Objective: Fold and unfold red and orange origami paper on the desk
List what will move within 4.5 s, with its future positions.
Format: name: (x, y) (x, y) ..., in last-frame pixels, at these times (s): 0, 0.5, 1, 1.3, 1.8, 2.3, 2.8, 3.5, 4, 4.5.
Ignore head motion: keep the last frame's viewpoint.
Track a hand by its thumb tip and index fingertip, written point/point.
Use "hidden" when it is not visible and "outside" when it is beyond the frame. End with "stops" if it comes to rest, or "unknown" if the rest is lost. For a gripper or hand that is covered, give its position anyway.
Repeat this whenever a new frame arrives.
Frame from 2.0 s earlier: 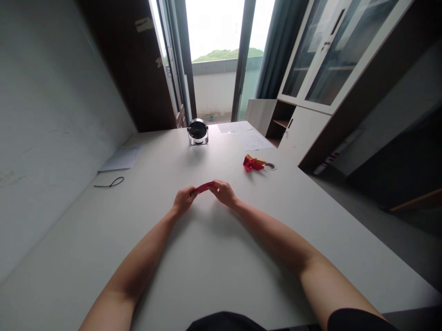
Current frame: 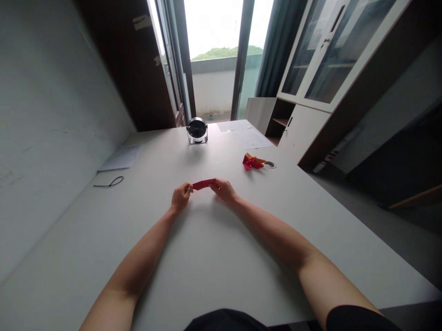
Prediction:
red origami paper: (203, 184) (204, 185) (203, 185) (203, 185) (202, 185) (200, 186) (200, 185) (242, 165) (240, 169) (240, 169)
left hand: (192, 186)/(193, 191) (193, 187)/(194, 192) (192, 186)/(193, 191) (192, 186)/(192, 190) (190, 186)/(191, 188) (190, 186)/(190, 187) (190, 186)/(190, 186) (190, 186)/(190, 188) (194, 192)/(195, 189) (202, 197)/(200, 185)
right hand: (212, 186)/(208, 186) (212, 187)/(208, 185) (211, 186)/(209, 187) (211, 186)/(210, 187) (211, 187)/(210, 188) (212, 187)/(211, 187) (212, 187)/(210, 187) (246, 168)/(249, 167) (209, 192)/(208, 182) (208, 196)/(208, 183)

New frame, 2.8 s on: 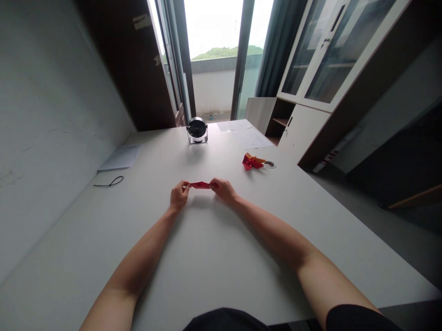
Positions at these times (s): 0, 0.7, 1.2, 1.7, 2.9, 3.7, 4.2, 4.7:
red origami paper: (200, 185) (242, 164) (240, 169) stops
left hand: (189, 186)/(190, 186) (190, 186)/(190, 188) (194, 191)/(195, 189) (202, 197)/(199, 184) (202, 198)/(200, 184) (203, 198)/(200, 185) (199, 196)/(200, 186) (196, 197)/(198, 188)
right hand: (212, 187)/(210, 187) (246, 167)/(249, 167) (209, 191)/(208, 182) (208, 196)/(208, 182) (207, 196)/(207, 182) unknown

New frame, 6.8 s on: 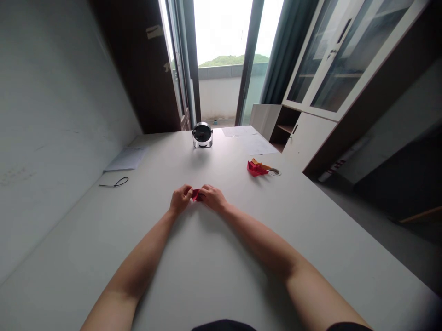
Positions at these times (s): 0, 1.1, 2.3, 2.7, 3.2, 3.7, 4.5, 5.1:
left hand: (192, 190)/(193, 192) (185, 185)/(188, 188) (198, 192)/(199, 196) (198, 198)/(200, 198) (196, 194)/(196, 194) (195, 189)/(194, 188) (188, 189)/(196, 187) (189, 187)/(187, 182)
right hand: (200, 195)/(199, 195) (202, 192)/(200, 193) (204, 189)/(201, 190) (205, 187)/(203, 191) (207, 187)/(204, 185) (201, 194)/(201, 184) (206, 189)/(204, 181) (208, 187)/(205, 183)

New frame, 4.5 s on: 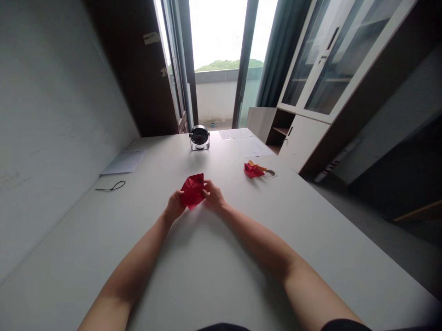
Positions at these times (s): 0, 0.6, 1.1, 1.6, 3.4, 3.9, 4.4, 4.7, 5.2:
red origami paper: (193, 191) (193, 192) (195, 200) (196, 201) (195, 196) (195, 197) (195, 197) (196, 186) (197, 200)
left hand: (185, 192)/(193, 189) (186, 190)/(185, 185) (189, 191)/(184, 190) (190, 190)/(190, 194) (179, 186)/(181, 187) (182, 185)/(183, 188) (185, 187)/(189, 189) (175, 185)/(179, 184) (180, 187)/(179, 186)
right hand: (203, 191)/(201, 183) (205, 189)/(202, 185) (204, 190)/(201, 190) (203, 192)/(200, 190) (210, 182)/(211, 183) (207, 185)/(207, 185) (204, 187)/(204, 189) (212, 181)/(212, 184) (207, 183)/(209, 184)

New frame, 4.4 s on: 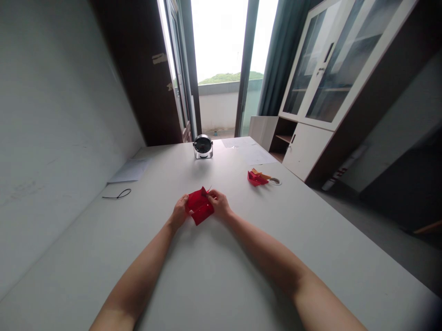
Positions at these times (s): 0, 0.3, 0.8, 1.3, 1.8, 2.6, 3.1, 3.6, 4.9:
red origami paper: (200, 206) (200, 195) (201, 208) (200, 207) (193, 203) (161, 194) stops
red origami paper: (252, 179) (252, 179) (252, 179) (252, 179) (252, 179) (234, 180) (200, 201) (199, 204) (198, 205)
left hand: (189, 196)/(193, 197) (179, 193)/(183, 193) (184, 195)/(183, 194) (190, 202)/(189, 193) (177, 199)/(178, 194) (172, 199)/(175, 195) (194, 203)/(196, 201) (194, 205)/(195, 206) (195, 197)/(195, 202)
right hand: (208, 196)/(208, 198) (216, 190)/(216, 192) (211, 191)/(213, 192) (206, 198)/(208, 198) (221, 186)/(221, 187) (239, 185)/(237, 185) (209, 202)/(207, 203) (208, 203)/(206, 205) (203, 207)/(202, 208)

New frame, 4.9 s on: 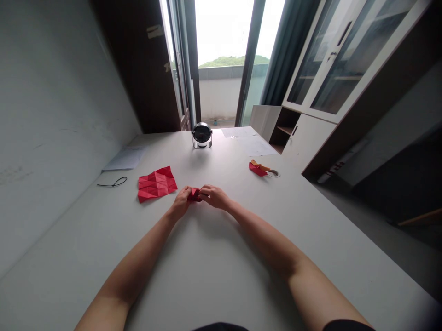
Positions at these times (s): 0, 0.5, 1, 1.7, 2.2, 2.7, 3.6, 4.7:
red origami paper: (195, 195) (196, 195) (194, 195) (195, 194) (197, 190) (195, 191) (196, 185) (192, 183)
left hand: (193, 187)/(192, 192) (194, 188)/(193, 193) (192, 188)/(192, 191) (187, 186)/(188, 191) (183, 185)/(184, 189) (176, 183)/(180, 186) (187, 185)/(188, 185) (179, 183)/(182, 184)
right hand: (200, 197)/(199, 198) (201, 198)/(200, 199) (202, 198)/(199, 199) (204, 188)/(202, 190) (211, 181)/(209, 183) (210, 182)/(209, 182) (212, 180)/(212, 181) (204, 189)/(204, 192)

